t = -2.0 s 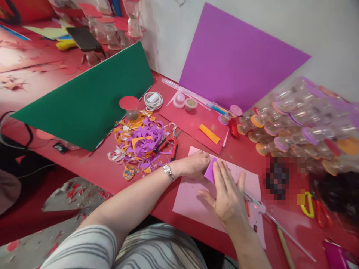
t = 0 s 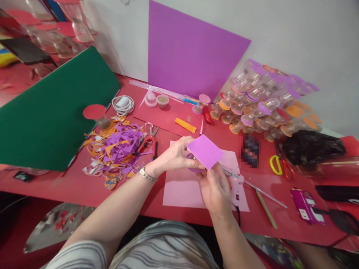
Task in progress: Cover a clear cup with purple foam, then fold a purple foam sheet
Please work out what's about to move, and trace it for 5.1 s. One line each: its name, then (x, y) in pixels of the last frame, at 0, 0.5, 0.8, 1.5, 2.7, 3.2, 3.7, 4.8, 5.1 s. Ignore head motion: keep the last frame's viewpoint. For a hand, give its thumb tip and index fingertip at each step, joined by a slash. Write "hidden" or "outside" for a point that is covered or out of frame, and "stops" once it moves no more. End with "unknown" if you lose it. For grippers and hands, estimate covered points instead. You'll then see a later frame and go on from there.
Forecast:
clear cup hourglass with purple foam ends: (204, 155) (204, 151) (238, 146) (247, 161) (187, 179) stops
left hand: (207, 168)/(197, 153) (209, 168)/(204, 151) (203, 151)/(204, 144) (187, 142)/(187, 130) (185, 140)/(190, 136) (182, 135)/(187, 130) (186, 137)/(191, 133) (187, 142)/(192, 140) (186, 142)/(193, 140)
right hand: (207, 168)/(206, 154) (201, 162)/(203, 150) (235, 158)/(221, 146) (252, 161)/(235, 145) (189, 172)/(184, 152) (181, 170)/(178, 162) (182, 169)/(178, 163) (181, 169)/(179, 168) (181, 168)/(180, 168)

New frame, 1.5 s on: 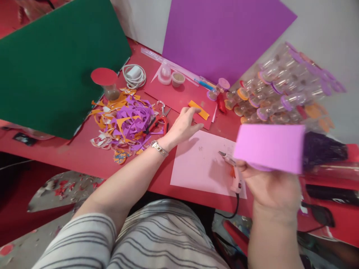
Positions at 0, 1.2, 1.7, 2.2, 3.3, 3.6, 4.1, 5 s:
clear cup hourglass with purple foam ends: (269, 150) (198, 161) (195, 162) (194, 161) (194, 162) (194, 161) (194, 161) (193, 156)
left hand: (200, 125)/(201, 113) (198, 124)/(204, 120) (197, 117)/(203, 113) (200, 120)/(208, 116) (199, 126)/(206, 125) (198, 126)/(206, 124) (194, 135)/(197, 131) (191, 137)/(196, 137)
right hand: (277, 151)/(257, 134) (202, 155)/(198, 135) (192, 153)/(186, 145) (193, 152)/(187, 146) (193, 151)/(187, 151) (193, 150)/(189, 151) (193, 150)/(196, 160) (193, 140)/(192, 148)

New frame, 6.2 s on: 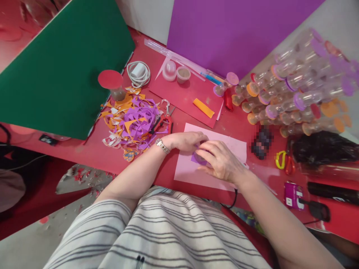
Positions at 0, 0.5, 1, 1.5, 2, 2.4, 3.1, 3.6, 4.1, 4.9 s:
left hand: (198, 149)/(206, 149) (194, 138)/(198, 139) (193, 140)/(199, 138) (193, 139)/(198, 139) (191, 141)/(198, 140) (192, 140)/(199, 139) (193, 141)/(199, 140) (195, 143)/(198, 142) (196, 137)/(199, 139) (196, 139)/(199, 138)
right hand: (196, 168)/(195, 154) (201, 154)/(201, 159) (202, 152)/(201, 157) (202, 154)/(201, 160) (202, 156)/(201, 162) (202, 152)/(200, 157) (199, 154)/(197, 159) (197, 162)/(196, 144) (198, 158)/(196, 159) (203, 152)/(199, 150)

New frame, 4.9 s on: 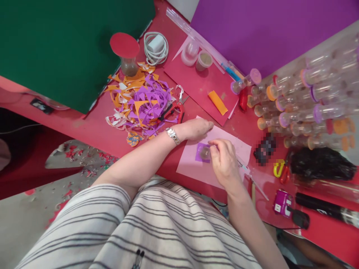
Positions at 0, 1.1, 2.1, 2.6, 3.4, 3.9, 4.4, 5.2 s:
pink hot glue gun: (243, 170) (243, 170) (241, 165) (246, 163) stops
left hand: (204, 133)/(207, 134) (204, 131)/(207, 133) (200, 133)/(207, 130) (197, 133)/(206, 131) (200, 138)/(206, 135) (204, 133)/(204, 136) stops
right hand: (212, 148)/(208, 145) (209, 148)/(207, 141) (238, 176)/(245, 178) (243, 173)/(248, 176) (216, 162)/(227, 144) (208, 152)/(208, 145) (209, 154)/(207, 148) (206, 156)/(210, 140)

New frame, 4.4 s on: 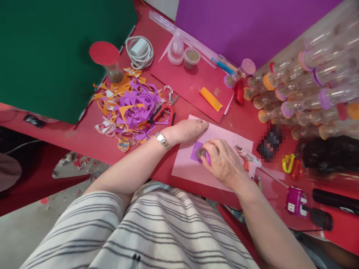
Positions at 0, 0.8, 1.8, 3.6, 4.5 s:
clear cup hourglass with purple foam ends: (203, 154) (204, 153) (201, 151) (195, 135) (200, 150)
left hand: (199, 132)/(201, 133) (200, 132)/(202, 135) (201, 131)/(203, 134) (213, 147)/(207, 133) (195, 151)/(206, 145)
right hand: (204, 154)/(201, 148) (200, 157)/(202, 139) (208, 146)/(205, 149) (262, 128)/(246, 140) (213, 158)/(214, 150)

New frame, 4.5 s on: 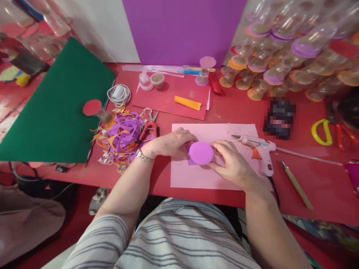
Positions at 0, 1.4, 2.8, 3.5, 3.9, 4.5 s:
left hand: (187, 156)/(197, 146) (181, 151)/(197, 148) (182, 152)/(197, 146) (182, 151)/(196, 147) stops
right hand: (206, 158)/(205, 149) (195, 161)/(201, 150) (195, 162)/(202, 150) (196, 163)/(199, 153) (198, 162)/(202, 152) (201, 164)/(206, 150)

